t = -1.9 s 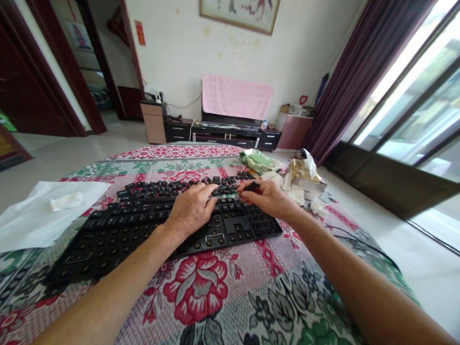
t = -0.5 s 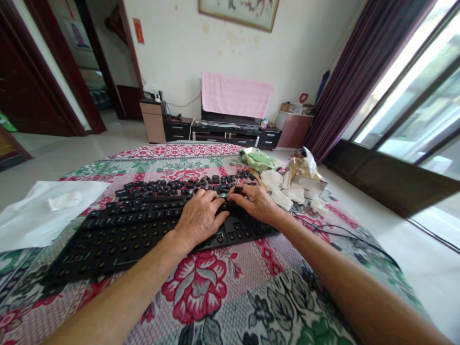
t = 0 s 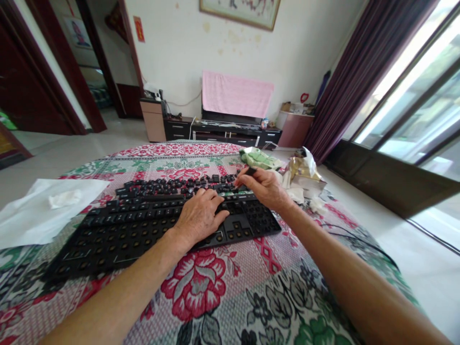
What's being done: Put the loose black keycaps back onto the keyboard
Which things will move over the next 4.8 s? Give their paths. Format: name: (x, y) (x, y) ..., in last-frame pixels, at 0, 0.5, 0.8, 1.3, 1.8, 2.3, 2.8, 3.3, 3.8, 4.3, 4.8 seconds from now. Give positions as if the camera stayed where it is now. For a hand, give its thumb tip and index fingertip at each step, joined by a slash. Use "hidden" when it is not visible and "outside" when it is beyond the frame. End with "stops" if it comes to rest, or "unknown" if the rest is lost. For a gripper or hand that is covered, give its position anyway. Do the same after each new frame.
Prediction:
black-handled wire keycap puller: (251, 172) (248, 178) (264, 164) (292, 203) (295, 205) (298, 208) stops
black keycap: hidden hidden (224, 198) (228, 204) (233, 205) (230, 200) (226, 196) (226, 196) (236, 192) (230, 202) (230, 203)
left hand: (228, 213)/(224, 203) (229, 203)/(229, 198) (227, 204)/(219, 204) (230, 209)/(230, 202) (231, 213)/(237, 203) (227, 205)/(230, 200) (221, 195)/(229, 202) (221, 195)/(229, 203) (222, 191)/(226, 201) (222, 199)/(220, 211) (220, 197)/(224, 200)
right hand: (242, 180)/(236, 187) (240, 183)/(233, 188) (257, 169)/(248, 176) (292, 210)/(302, 213) (246, 206)/(230, 201) (235, 206)/(230, 200) (231, 202)/(226, 193) (232, 201)/(225, 194) (242, 194)/(235, 190) (235, 206)/(230, 202) (234, 207)/(230, 204)

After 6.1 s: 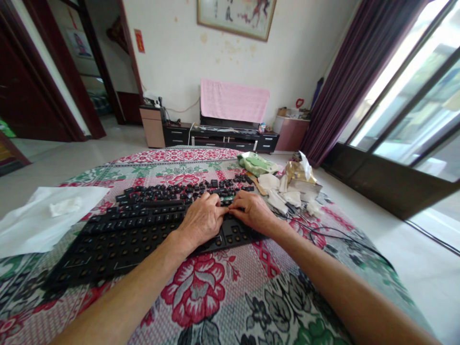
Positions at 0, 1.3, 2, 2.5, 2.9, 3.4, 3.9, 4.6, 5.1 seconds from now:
left hand: (224, 213)/(227, 214) (206, 207)/(211, 206) stops
right hand: (232, 210)/(229, 210) (253, 178)/(248, 178) (261, 178)/(256, 176) (257, 189)/(252, 187) (258, 191)/(252, 188) (260, 191)/(254, 189) stops

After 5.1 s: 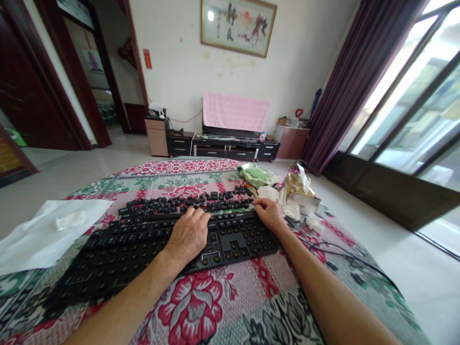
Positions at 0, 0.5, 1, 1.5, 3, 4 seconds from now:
black keycap: hidden hidden (236, 187) (236, 188) (246, 219) (246, 217)
right hand: (258, 205)/(253, 204) (248, 187)/(244, 185) (239, 186)/(235, 187) (238, 188)/(235, 188) (251, 223)/(244, 221) (251, 217)/(248, 221)

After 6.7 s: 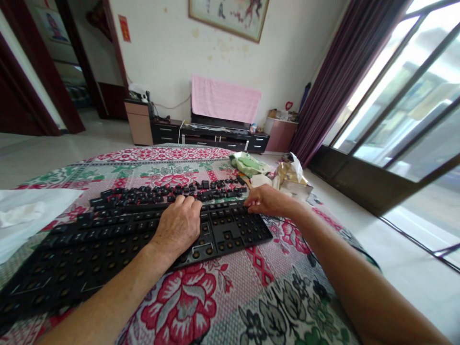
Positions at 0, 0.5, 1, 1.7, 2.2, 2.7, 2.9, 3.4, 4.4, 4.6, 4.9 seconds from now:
black keycap: hidden hidden hidden hidden (236, 179) (233, 174) (235, 178) (231, 183) (213, 203) (210, 203) (210, 197)
left hand: (195, 213)/(198, 213) (195, 213)/(198, 213) (195, 213)/(199, 212) (195, 213)/(199, 213) (195, 213)/(199, 213) (196, 213)/(199, 213) (195, 213)/(199, 212) (195, 213)/(200, 211) (209, 205)/(212, 206) (211, 206)/(215, 205) (209, 202)/(211, 201)
right hand: (251, 210)/(246, 208) (251, 209)/(245, 209) (250, 200)/(245, 203) (237, 176)/(240, 172) (236, 177)/(238, 172) (236, 175)/(234, 173) (237, 182)/(236, 178) (234, 189)/(229, 181) (219, 208)/(210, 202) (217, 207)/(207, 202) (215, 203)/(212, 195)

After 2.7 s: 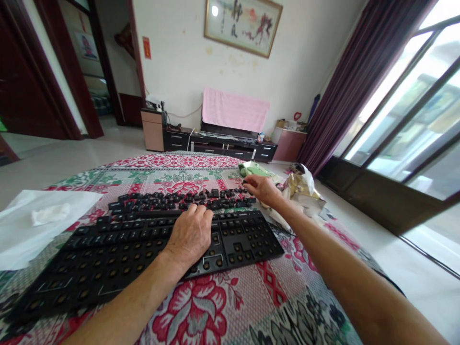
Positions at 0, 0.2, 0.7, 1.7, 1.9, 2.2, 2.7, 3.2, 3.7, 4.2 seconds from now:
black keycap: (244, 184) (246, 189) (242, 194) (225, 213) (222, 213) (223, 207) (224, 211) (221, 211) stops
left hand: (207, 222)/(210, 222) (206, 222)/(210, 221) (206, 222)/(211, 220) (221, 216)/(223, 216) (223, 216)/(226, 215) (222, 212)/(223, 211) (221, 214)/(222, 212) stops
right hand: (246, 185)/(244, 183) (248, 193)/(246, 189) (245, 200)/(240, 191) (230, 218)/(222, 212) (229, 218)/(220, 212) (228, 214)/(224, 205) (229, 212)/(224, 207) (226, 218)/(223, 203) (229, 214)/(225, 205) (227, 219)/(221, 209)

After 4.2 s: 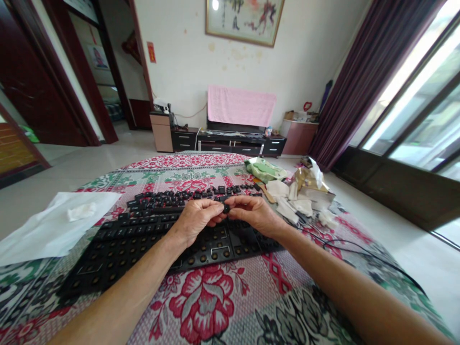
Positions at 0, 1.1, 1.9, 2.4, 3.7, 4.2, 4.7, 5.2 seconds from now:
black keycap: (226, 209) (226, 210) (237, 203) (230, 210) (226, 208) (251, 189) (269, 206) (267, 213)
left hand: (224, 206)/(226, 210) (226, 211)/(227, 210) (224, 210)/(227, 208) (229, 211)/(229, 211) (223, 206)/(224, 207) (228, 206)/(227, 208) (224, 214)/(225, 215) (225, 216)/(226, 217)
right hand: (232, 213)/(226, 204) (233, 213)/(222, 209) (243, 207)/(233, 202) (234, 215)/(226, 209) (232, 213)/(225, 205) (254, 198)/(249, 193) (277, 212)/(270, 212) (274, 216)/(268, 214)

